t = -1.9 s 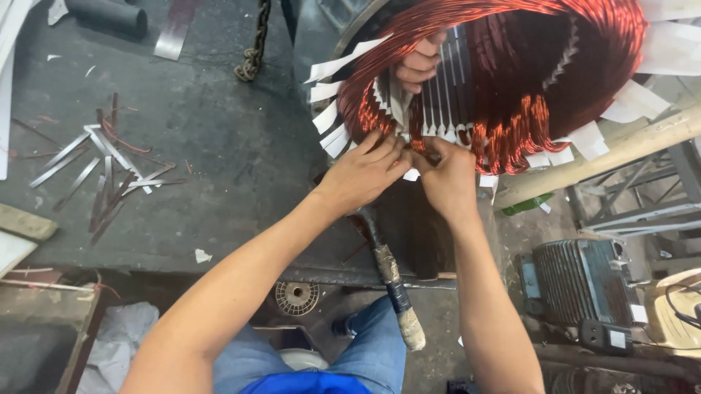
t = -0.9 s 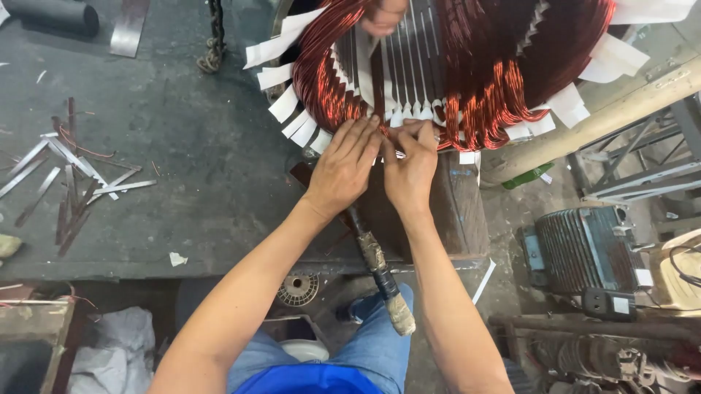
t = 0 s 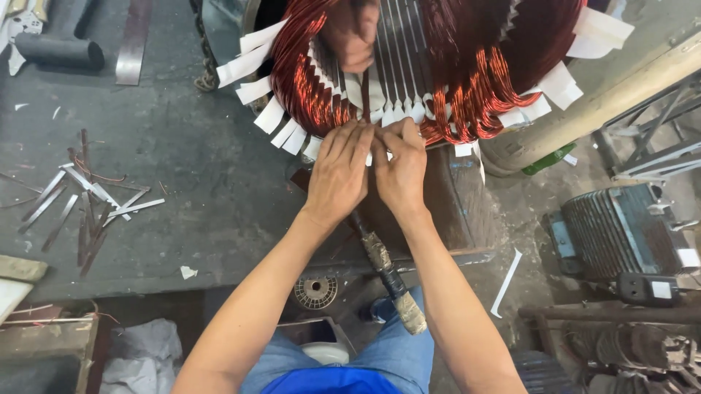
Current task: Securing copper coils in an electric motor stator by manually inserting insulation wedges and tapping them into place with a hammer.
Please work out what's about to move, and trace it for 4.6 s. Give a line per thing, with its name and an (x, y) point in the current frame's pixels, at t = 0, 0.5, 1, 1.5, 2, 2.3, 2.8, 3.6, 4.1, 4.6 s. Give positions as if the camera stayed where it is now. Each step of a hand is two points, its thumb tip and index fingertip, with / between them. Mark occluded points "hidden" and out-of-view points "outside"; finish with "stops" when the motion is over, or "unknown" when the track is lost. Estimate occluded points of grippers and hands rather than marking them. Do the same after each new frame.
left hand: (360, 153)/(373, 124) (357, 160)/(372, 131) (357, 159)/(371, 130) (360, 158)/(371, 130) (357, 159)/(372, 130) (356, 160)/(371, 131) (358, 160)/(369, 131) (358, 163)/(369, 134) (361, 145)/(380, 116) (374, 149)/(387, 122)
right hand: (370, 138)/(369, 135) (375, 132)/(377, 131) (372, 133)/(370, 129) (376, 134)/(373, 129) (374, 134)/(374, 125) (375, 134)/(374, 128) (374, 132)/(374, 125) (373, 132)/(371, 127) (368, 137)/(368, 135) (377, 144)/(377, 152)

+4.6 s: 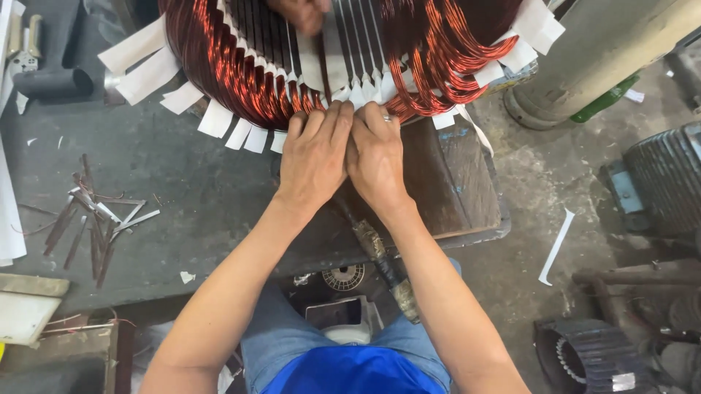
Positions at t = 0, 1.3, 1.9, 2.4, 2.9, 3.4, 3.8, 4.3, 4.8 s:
left hand: (343, 133)/(349, 102) (327, 126)/(339, 102) (327, 129)/(340, 101) (325, 128)/(337, 104) (323, 125)/(339, 106) (326, 125)/(341, 105) (324, 125)/(340, 103) (331, 126)/(338, 104) (330, 129)/(337, 105)
right hand: (345, 127)/(347, 136) (346, 125)/(337, 124) (343, 127)/(340, 123) (341, 126)/(336, 119) (341, 128)/(338, 120) (341, 126)/(340, 122) (339, 124)/(339, 125) (348, 130)/(340, 118) (348, 129)/(337, 108)

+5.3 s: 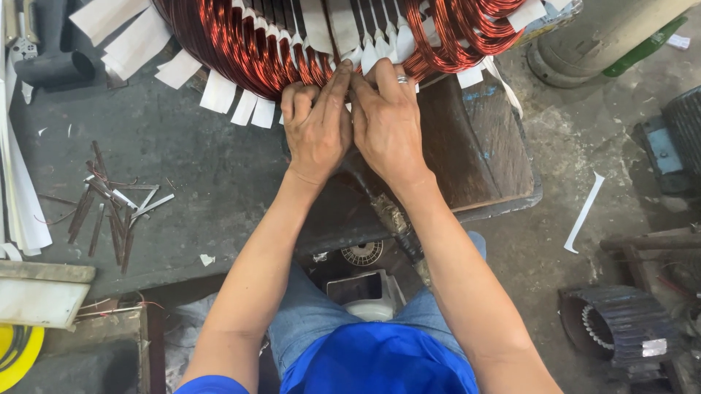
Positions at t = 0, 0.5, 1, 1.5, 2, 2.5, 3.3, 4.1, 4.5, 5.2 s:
pair of long white insulation strips: (330, 27) (330, 27) (330, 27) (330, 27) (330, 27) (330, 27) (330, 27) outside outside (463, 229)
left hand: (342, 97)/(345, 69) (343, 99)/(344, 72) (342, 99)/(345, 72) (343, 98)/(344, 72) (341, 98)/(344, 74) (344, 94)/(348, 73) (347, 97)/(352, 79) (341, 95)/(351, 77) (344, 94)/(353, 77) (358, 101)/(362, 88)
right hand: (360, 91)/(350, 79) (359, 92)/(350, 77) (358, 91)/(347, 77) (355, 93)/(345, 77) (358, 94)/(349, 77) (361, 93)/(349, 75) (381, 72)/(362, 54) outside (317, 63)/(334, 37) (290, 104)/(299, 106)

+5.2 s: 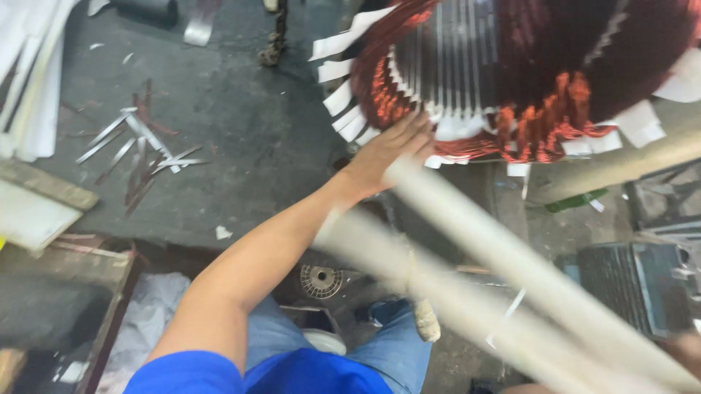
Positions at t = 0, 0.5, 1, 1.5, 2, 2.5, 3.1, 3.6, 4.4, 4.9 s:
pair of long white insulation strips: (493, 279) (265, 110) (272, 134) stops
right hand: (410, 131)/(414, 135) (273, 175)/(282, 171) (436, 148)/(423, 135) (434, 145)/(444, 130) (433, 145)/(443, 131) (435, 146)/(444, 132) (436, 145)/(443, 133) (438, 143)/(443, 135) (441, 143)/(443, 139) (441, 137)/(444, 135)

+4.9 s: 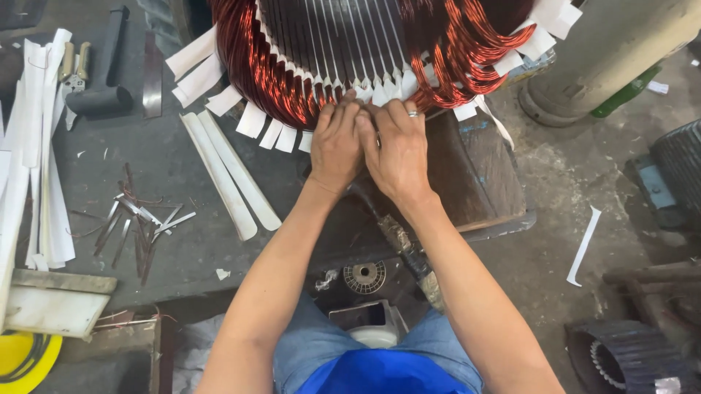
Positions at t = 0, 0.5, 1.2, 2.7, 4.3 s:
left hand: (368, 119)/(365, 118) (370, 124)/(365, 123) (371, 122)/(366, 122) (372, 134)/(371, 124) (365, 146)/(360, 131)
right hand: (361, 121)/(367, 116) (361, 124)/(367, 119) (361, 122)/(366, 114) (367, 132)/(368, 122) (377, 211)/(382, 183)

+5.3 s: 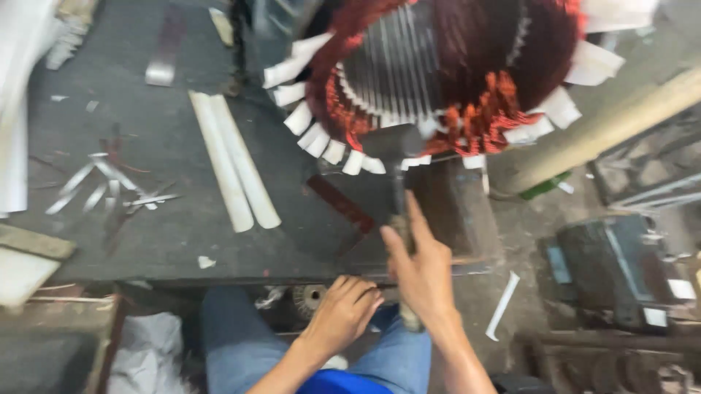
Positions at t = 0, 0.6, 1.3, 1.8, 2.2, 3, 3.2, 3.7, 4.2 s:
hammer with taped handle: (401, 213) (458, 183) (422, 194) (427, 207) (437, 270) (495, 179) (470, 228) (431, 194) (415, 213)
left hand: (383, 298)/(377, 295) (384, 314)/(376, 314) (372, 207)/(376, 184) (388, 160)/(390, 130) (404, 168)/(388, 150) (393, 154)/(388, 145) (385, 154)/(392, 145) stops
right hand: (387, 232)/(409, 191) (454, 209)/(473, 172) (410, 213)/(433, 175) (407, 225)/(435, 192) (428, 292)/(453, 253) (531, 196)/(457, 186) (480, 255)/(473, 213) (426, 226)/(437, 200) (414, 237)/(422, 199)

